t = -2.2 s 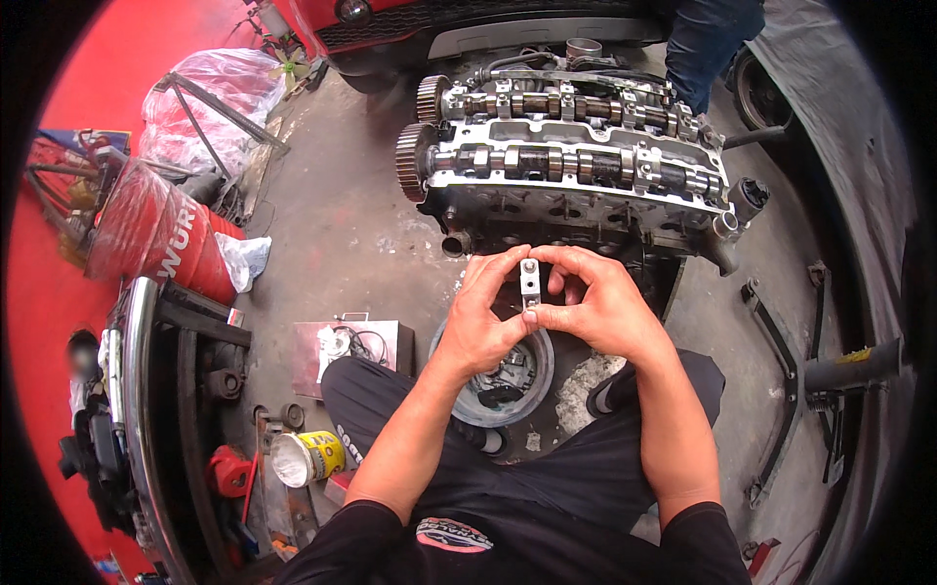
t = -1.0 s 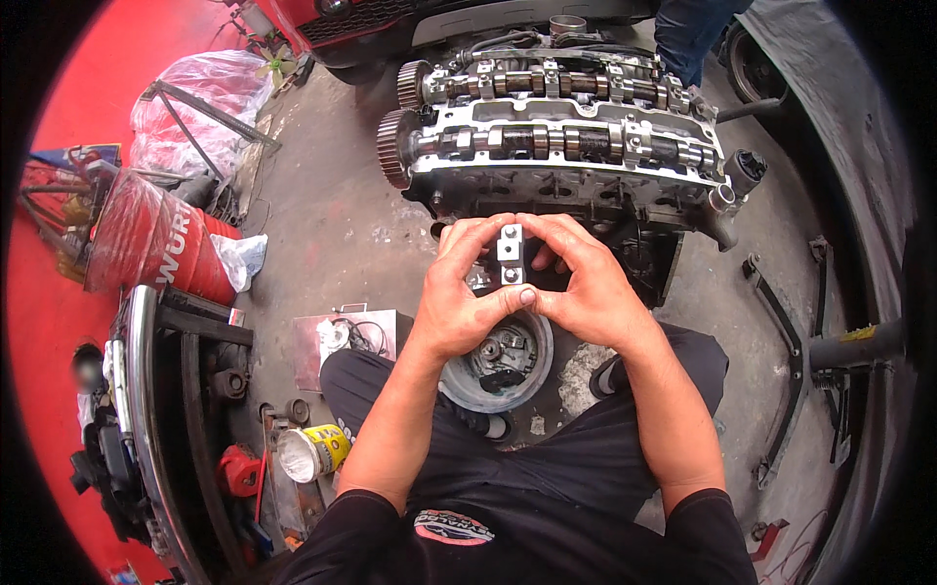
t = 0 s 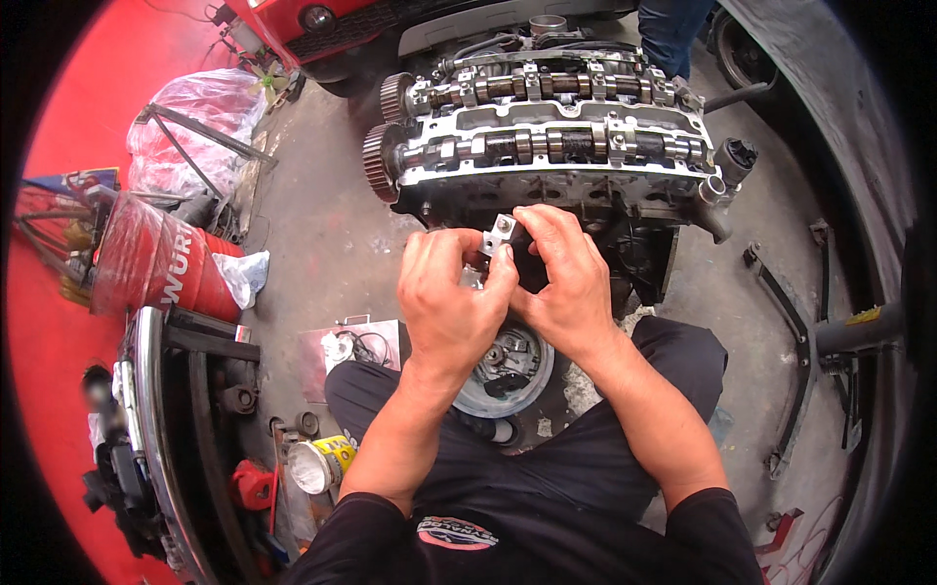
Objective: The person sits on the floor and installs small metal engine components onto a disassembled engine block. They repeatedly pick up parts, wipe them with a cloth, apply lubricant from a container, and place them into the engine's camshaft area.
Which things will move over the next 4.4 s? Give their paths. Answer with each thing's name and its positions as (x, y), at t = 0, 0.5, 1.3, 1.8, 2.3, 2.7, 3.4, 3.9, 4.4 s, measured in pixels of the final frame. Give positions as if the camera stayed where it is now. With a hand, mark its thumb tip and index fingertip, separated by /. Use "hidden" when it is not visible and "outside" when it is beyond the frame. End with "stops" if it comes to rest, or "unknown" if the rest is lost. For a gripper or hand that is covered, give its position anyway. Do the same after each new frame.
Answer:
silver camshaft bearing cap: (496, 238) (509, 226) (530, 207) (530, 223) (526, 232) (435, 140) (462, 140) (468, 146) (467, 149)
left hand: (495, 249)/(479, 243) (453, 125)/(426, 134) (532, 221)/(513, 214) (508, 232)/(529, 201) (507, 241)/(526, 214) (422, 148)/(426, 127) (450, 136)/(454, 117) (454, 139)/(459, 124) (454, 139)/(459, 132)
right hand: (503, 274)/(525, 210) (505, 279)/(515, 234) (527, 247)/(551, 179) (523, 259)/(543, 186) (519, 267)/(538, 195) (509, 268)/(533, 195) (523, 255)/(542, 198) (528, 252)/(546, 201) (524, 254)/(540, 213)

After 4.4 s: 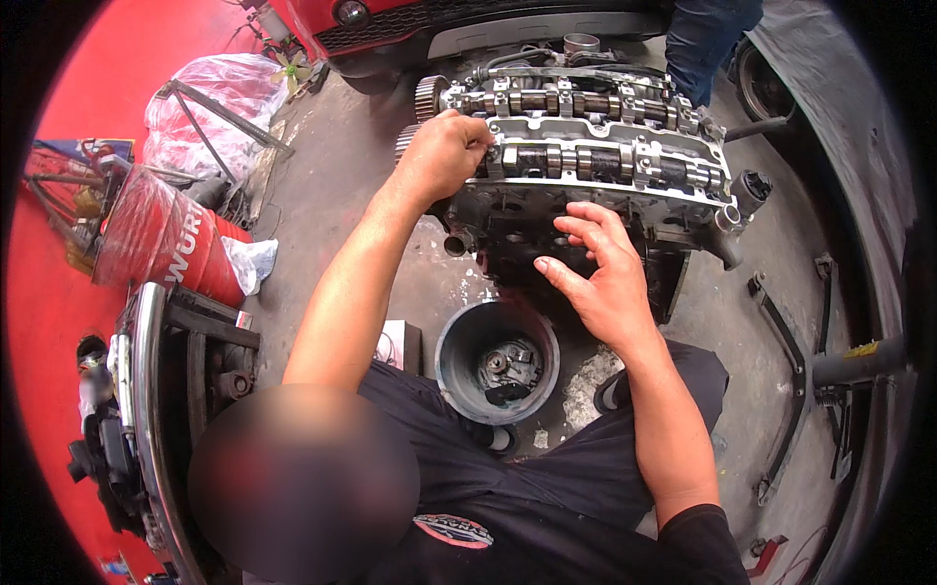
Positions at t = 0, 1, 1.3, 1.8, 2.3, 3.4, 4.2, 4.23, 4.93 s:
left hand: (482, 147)/(488, 141) (489, 125)/(481, 122) (486, 125)/(473, 123) (479, 136)/(479, 119) (477, 145)/(489, 116) (489, 149)/(478, 143) (491, 125)/(481, 121) (491, 124)/(484, 119) (506, 116)/(510, 108)
right hand: (545, 266)/(562, 228) (545, 266)/(557, 231) (548, 263)/(559, 230) (553, 266)/(564, 233) (552, 272)/(560, 237) (545, 273)/(552, 240) (546, 274)/(552, 243) (547, 274)/(554, 243) (545, 282)/(548, 249)

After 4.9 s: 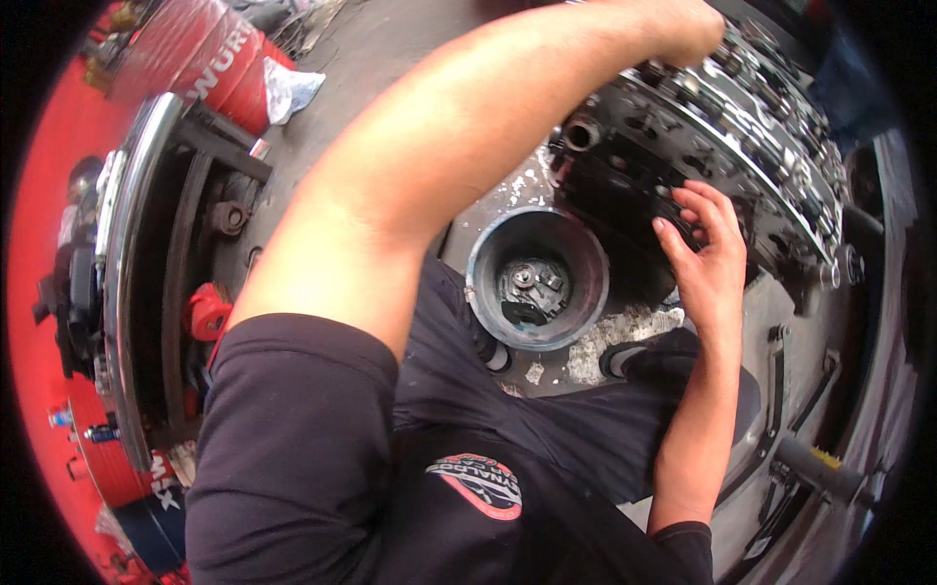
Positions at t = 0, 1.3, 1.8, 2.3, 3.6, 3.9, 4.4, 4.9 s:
silver camshaft bearing cap: hidden hidden hidden hidden (585, 330) (584, 342) (600, 341) (616, 341)
white cloth rag: hidden (497, 138) (487, 161) (409, 139) (567, 333) (572, 331) (579, 328) (559, 313)
left hand: (689, 44)/(691, 39) (490, 210)/(494, 169) (462, 174)/(480, 129) (395, 119)/(404, 105) (581, 319)/(588, 308) (590, 319)/(592, 311) (590, 298)/(589, 300) (548, 253)/(576, 276)
right hand: (662, 226)/(679, 194) (490, 121)/(482, 123) (533, 133)/(475, 151) (557, 315)/(566, 306) (574, 342)/(598, 299) (573, 355)/(597, 303) (586, 337)/(600, 308) (645, 320)/(618, 320)

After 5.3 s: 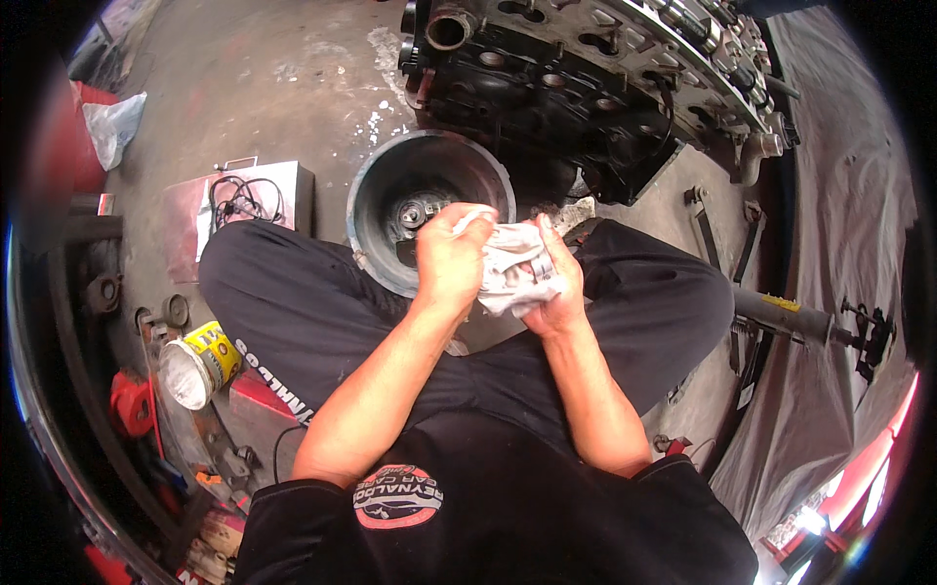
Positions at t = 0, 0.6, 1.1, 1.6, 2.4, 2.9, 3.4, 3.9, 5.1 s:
silver camshaft bearing cap: (537, 268) (536, 237) (517, 237) (499, 238) (520, 258) (573, 219) (535, 236) (505, 220) (490, 248)
white cloth rag: (508, 266) (513, 318) (513, 263) (494, 286) (456, 260) (482, 265) (184, 197) (232, 209) (232, 209)
left hand: (491, 219)/(494, 215) (496, 293)/(513, 291) (497, 267)/(521, 244) (493, 270)/(493, 258) (439, 225)/(444, 216) (436, 223)/(456, 226) (124, 189)/(128, 186) (400, 254)/(355, 162) (500, 274)/(479, 197)
right hand: (551, 223)/(520, 230) (555, 206)/(525, 209) (531, 225)/(510, 227) (521, 217)/(494, 227) (540, 219)/(513, 220) (599, 209)/(572, 203) (546, 211)/(528, 215) (494, 241)/(525, 179) (483, 273)/(500, 233)

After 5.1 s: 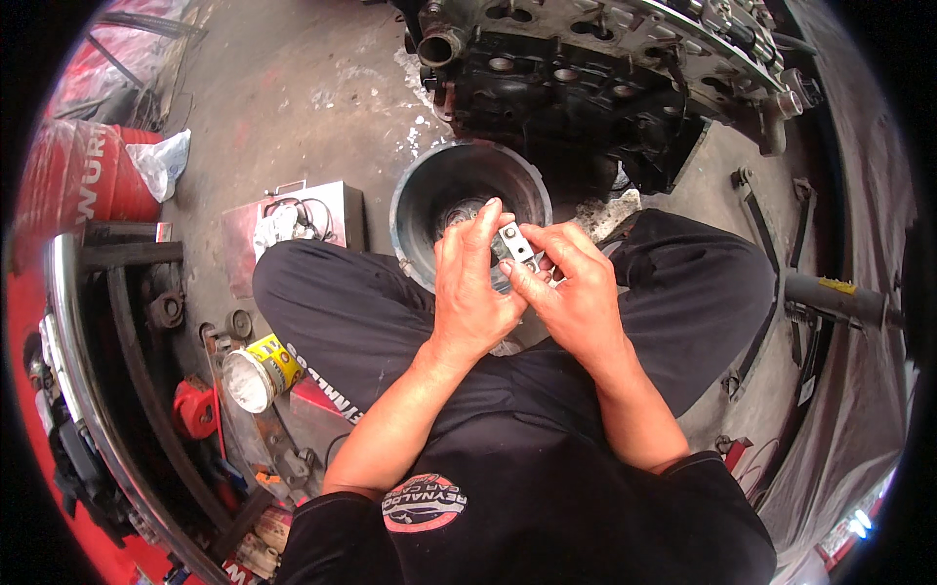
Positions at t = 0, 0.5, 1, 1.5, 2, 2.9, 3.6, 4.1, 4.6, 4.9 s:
silver camshaft bearing cap: (517, 247) (514, 247) (526, 221) (539, 218) (552, 207) (542, 207) (589, 198) (603, 223) (606, 235) (591, 215)
left hand: (532, 273)/(497, 200) (497, 266)/(494, 238) (514, 252)/(508, 233) (532, 252)/(529, 236) (548, 242)/(544, 226) (540, 247)/(538, 230) (243, 325)/(233, 316) (290, 359)/(286, 349) (284, 352)/(285, 347) (248, 388)/(247, 369)
right hand: (511, 272)/(526, 232) (526, 266)/(529, 220) (526, 249)/(549, 200) (531, 237)/(551, 195) (547, 221)/(558, 189) (543, 207)/(543, 191) (602, 177)/(580, 185) (608, 194)/(584, 206) (613, 201)/(588, 214) (593, 186)/(571, 199)

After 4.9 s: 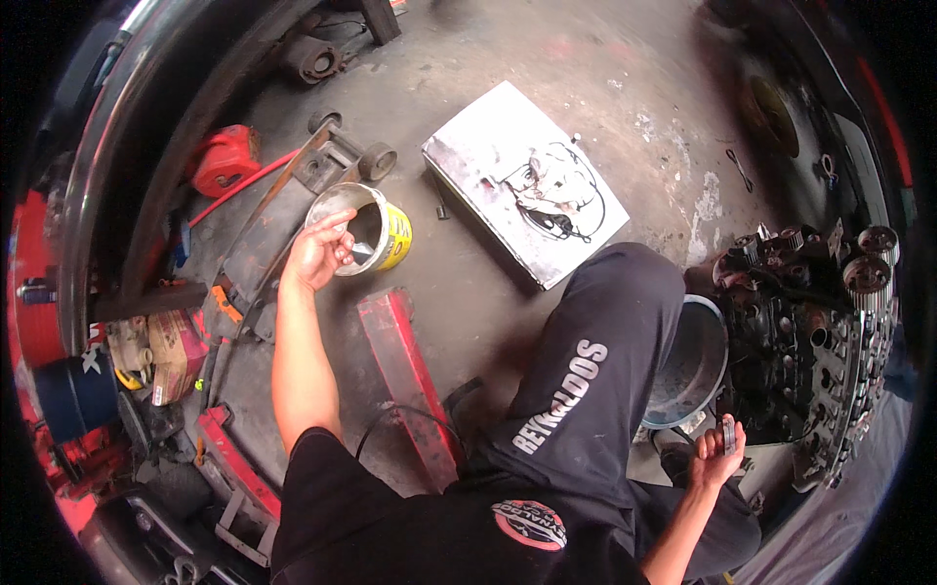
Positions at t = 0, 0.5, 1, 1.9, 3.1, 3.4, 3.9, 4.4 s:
silver camshaft bearing cap: (728, 434) (748, 391) (750, 420) (750, 422) (825, 411) (844, 406) (841, 412) (848, 422)
left hand: (339, 232)/(354, 213) (342, 223)/(314, 166) (725, 441)/(766, 431) (712, 450)/(756, 426) (814, 440)/(865, 407) (826, 411)/(860, 392) (826, 414)/(857, 398) (840, 428)/(846, 409)
right hand: (743, 423)/(731, 417) (759, 381)/(751, 375) (764, 416)/(758, 410) (764, 418)/(756, 415) (854, 430)/(854, 421) (840, 420)/(849, 404) (831, 425)/(842, 421) (838, 434)/(845, 438)

